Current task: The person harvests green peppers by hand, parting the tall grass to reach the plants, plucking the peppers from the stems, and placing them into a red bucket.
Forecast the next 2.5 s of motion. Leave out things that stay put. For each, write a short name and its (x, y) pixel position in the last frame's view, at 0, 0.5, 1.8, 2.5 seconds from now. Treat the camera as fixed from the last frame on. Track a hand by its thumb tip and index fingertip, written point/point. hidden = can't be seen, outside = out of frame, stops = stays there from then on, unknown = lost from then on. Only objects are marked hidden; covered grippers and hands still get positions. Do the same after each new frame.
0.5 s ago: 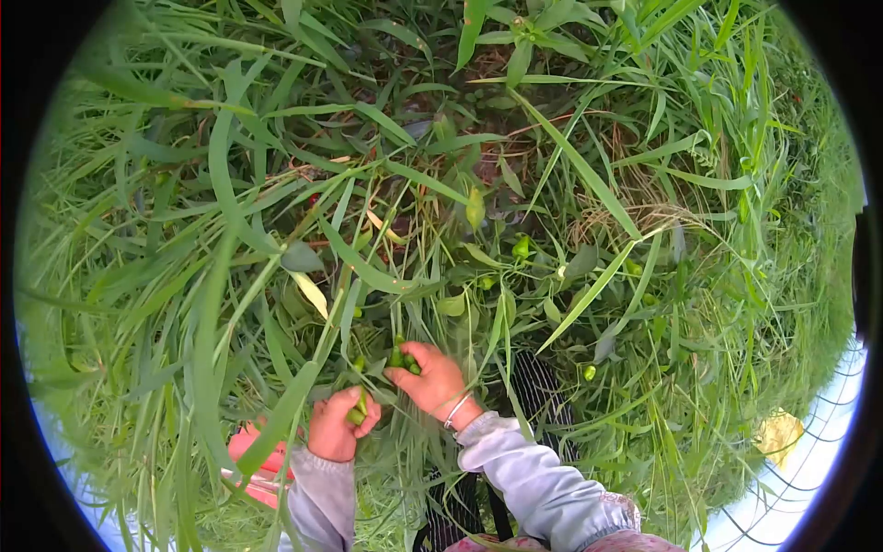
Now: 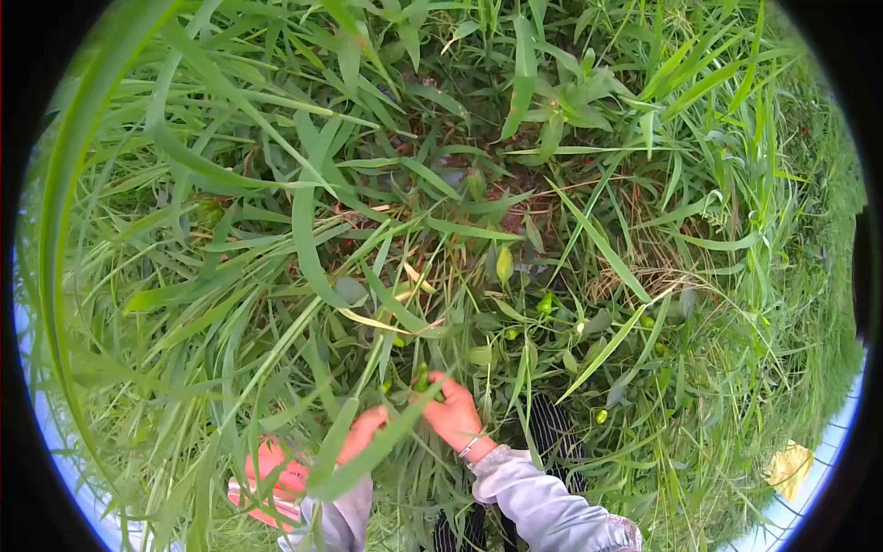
handful of green peppers: (429, 388) (416, 402) (438, 479) hidden
clump of tall grass: (304, 317) (304, 317) (373, 318) (523, 189)
left hand: (379, 406)/(391, 420) (402, 442)/(393, 417) (400, 438)/(354, 397) (507, 504)/(505, 430)
right hand: (414, 396)/(413, 383) (430, 396)/(412, 386) (465, 480)/(436, 460) (468, 330)/(475, 310)

